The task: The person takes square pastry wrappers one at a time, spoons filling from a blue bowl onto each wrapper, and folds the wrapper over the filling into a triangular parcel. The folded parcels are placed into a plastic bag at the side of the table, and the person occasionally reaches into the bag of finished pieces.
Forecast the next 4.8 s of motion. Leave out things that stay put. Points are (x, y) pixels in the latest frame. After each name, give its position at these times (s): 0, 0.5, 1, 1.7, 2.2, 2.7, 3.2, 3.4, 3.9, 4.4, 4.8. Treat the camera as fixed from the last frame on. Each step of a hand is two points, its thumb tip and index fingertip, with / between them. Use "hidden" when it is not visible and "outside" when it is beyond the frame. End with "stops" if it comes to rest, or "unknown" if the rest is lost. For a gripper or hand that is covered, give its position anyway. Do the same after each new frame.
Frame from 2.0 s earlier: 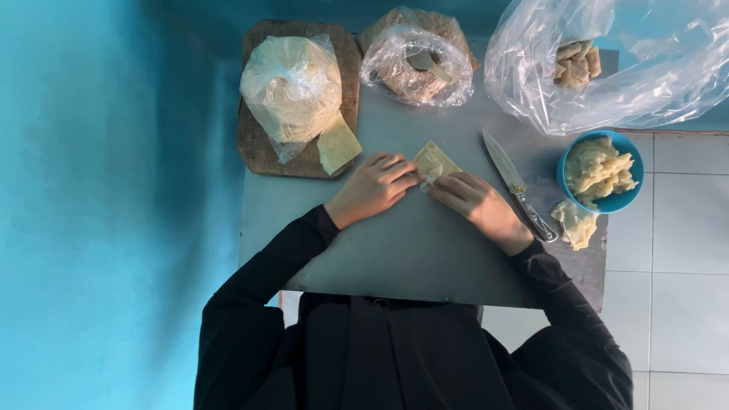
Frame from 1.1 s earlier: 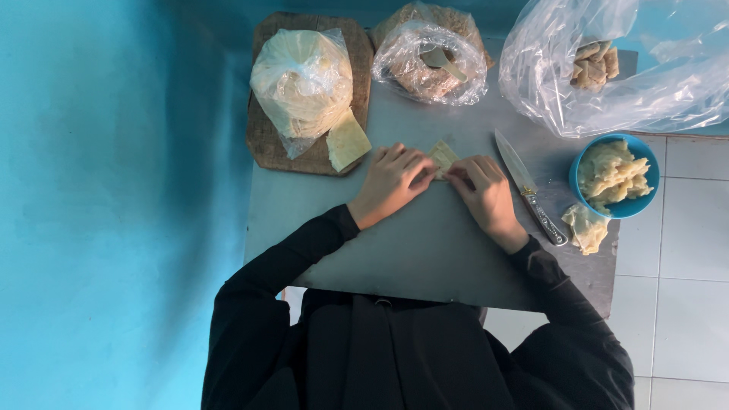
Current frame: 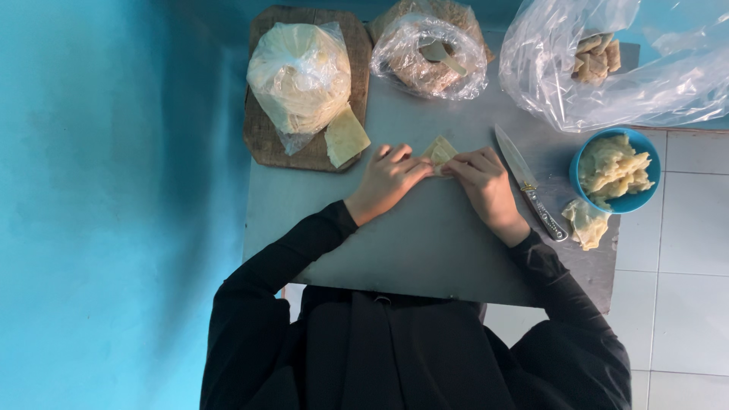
left hand: (426, 173)/(427, 167) (432, 174)/(429, 165) (432, 165)/(421, 160) (429, 169)/(425, 162) (427, 163)/(419, 159) (429, 160)/(418, 157) (430, 165)/(433, 150) (433, 160)/(432, 151) (431, 161)/(427, 150) (431, 162)/(430, 150) (432, 155)/(428, 149)
right hand: (450, 173)/(448, 165) (449, 174)/(450, 164) (447, 167)/(453, 158) (452, 173)/(454, 161) (450, 163)/(458, 155) (448, 161)/(443, 154) stops

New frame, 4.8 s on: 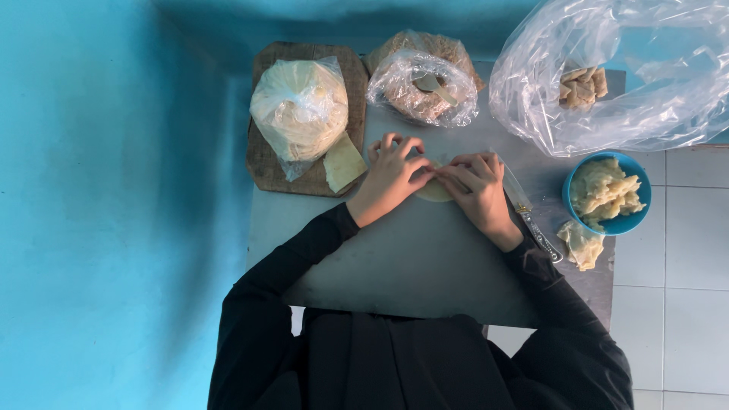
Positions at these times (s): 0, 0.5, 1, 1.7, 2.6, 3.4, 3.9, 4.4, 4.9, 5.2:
thin yellow pastry wrapper: (436, 169) (435, 165) (437, 156) (440, 144) hidden hidden hidden hidden hidden hidden
translucent plastic spoon: (436, 88) (436, 88) (436, 88) (436, 88) (436, 88) (438, 88) (441, 96) (444, 92) (459, 99) (467, 144)
left hand: (430, 176)/(426, 170) (427, 169)/(426, 161) (421, 164)/(425, 131) (415, 163)/(420, 140) (412, 199)/(414, 177) (419, 196)/(421, 184) (413, 201)/(420, 192) (415, 200)/(420, 194) (416, 193)/(420, 186) (416, 192)/(417, 186)
right hand: (443, 182)/(441, 169) (443, 179)/(439, 165) (444, 174)/(442, 150) (440, 158)/(436, 138) (554, 151)/(550, 136) (445, 103)/(459, 76) (441, 99)/(434, 87) (463, 91)/(447, 88) (497, 108)/(477, 100) (510, 143)/(490, 140)

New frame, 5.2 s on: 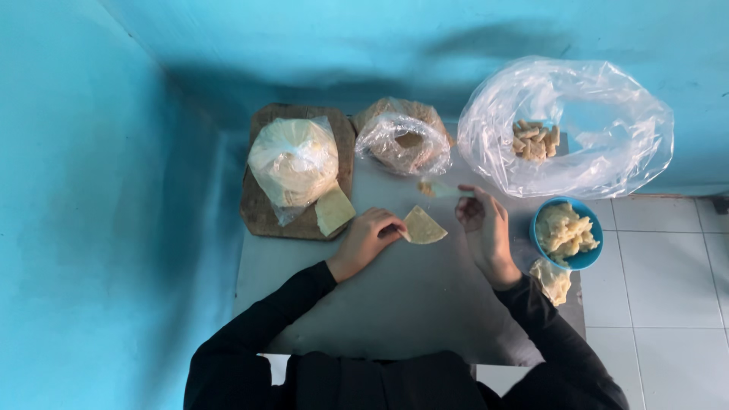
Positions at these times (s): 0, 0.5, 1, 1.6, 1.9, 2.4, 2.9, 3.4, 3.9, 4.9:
translucent plastic spoon: (443, 190) (436, 223) (430, 224) (432, 224) (432, 220) (431, 218) (449, 222) (433, 222) (442, 229) (412, 140)
left hand: (399, 235)/(400, 229) (401, 232)/(401, 224) (402, 229)/(399, 222) (403, 228)/(400, 223) (400, 231)/(400, 225) (399, 232)/(399, 225) (397, 233)/(401, 220) (400, 233)/(399, 226) (401, 233)/(402, 227) (412, 233)/(413, 218)
right hand: (480, 189)/(463, 187) (466, 220)/(448, 219) (458, 233)/(445, 227) (461, 235)/(448, 229) (464, 227)/(449, 224) (460, 219)/(445, 216) (482, 217)/(464, 217) (462, 216)/(447, 218) (476, 225)/(459, 225) (442, 221)/(449, 209)

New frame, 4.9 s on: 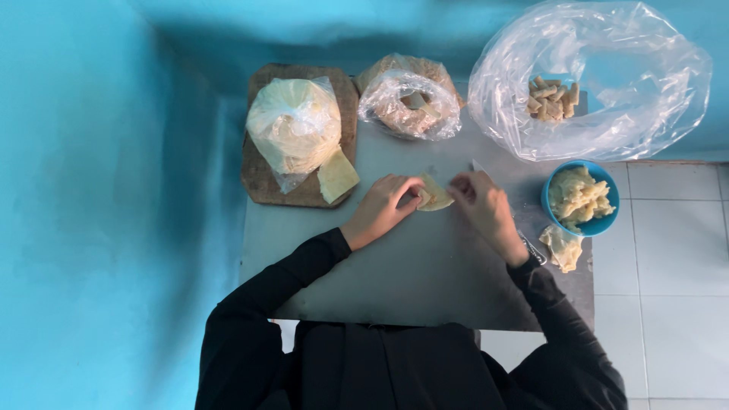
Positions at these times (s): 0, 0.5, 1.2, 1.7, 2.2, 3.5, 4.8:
left hand: (418, 202)/(419, 187) (421, 202)/(419, 194) (406, 212)/(415, 200) (403, 213)/(418, 198) (405, 218)/(416, 203) (416, 209)/(413, 200) (417, 191)/(412, 188)
right hand: (450, 189)/(456, 178) (445, 198)/(451, 190) (426, 211)/(431, 198) (430, 215)/(429, 202) (451, 227)/(430, 206) (435, 208)/(435, 194) (438, 192)/(438, 184)

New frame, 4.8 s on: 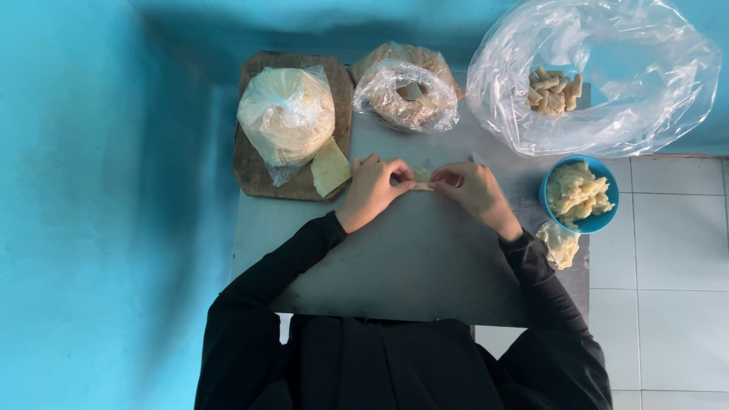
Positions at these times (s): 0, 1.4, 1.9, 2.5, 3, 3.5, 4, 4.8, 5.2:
thin yellow pastry wrapper: (423, 180) (419, 180) (419, 176) (420, 177) (418, 175) (418, 171) (417, 167) (415, 159) (416, 180)
left hand: (414, 184)/(409, 181) (416, 181)/(406, 179) (415, 185)/(413, 180) (417, 181)/(408, 177) (415, 178)/(413, 173) (414, 175)/(411, 168) (412, 169)/(410, 162) (398, 201)/(400, 169) (387, 238)/(391, 222)
right hand: (434, 186)/(435, 178) (438, 181)/(424, 175) (429, 191)/(424, 176) (429, 183)/(426, 174) (425, 182)/(423, 170) (427, 179)/(423, 167) (427, 176)/(424, 164) (417, 167)/(419, 149) (421, 186)/(425, 175)

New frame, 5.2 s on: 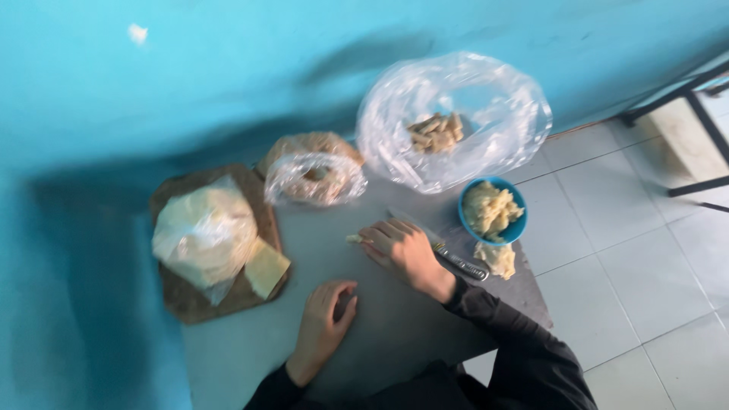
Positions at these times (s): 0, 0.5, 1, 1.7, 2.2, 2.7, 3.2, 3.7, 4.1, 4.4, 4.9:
thin yellow pastry wrapper: (359, 239) (419, 140) hidden hidden hidden hidden hidden hidden hidden hidden hidden
small stack of pastry wrappers: (265, 269) (265, 269) (265, 269) (278, 258) (344, 277) (352, 262) (357, 261) (358, 261) (348, 260) (346, 251) (338, 246)
left hand: (354, 303)/(351, 285) (352, 301)/(349, 295) (366, 294)/(363, 291) (378, 286)/(375, 273) (332, 247)/(362, 239) (332, 239)/(378, 224) (349, 258)/(377, 224) (343, 256)/(377, 226) (331, 253)/(367, 224) (333, 250)/(366, 223) (333, 245)/(346, 206)
right hand: (366, 243)/(365, 232) (424, 142)/(427, 134) (379, 201)/(375, 192) (298, 251)/(308, 240) (359, 261)/(355, 244) (371, 275)/(366, 251) (365, 280)/(370, 261) (359, 271)/(361, 258) (362, 256)/(364, 243) (360, 265)/(363, 241) (355, 263)/(357, 241)

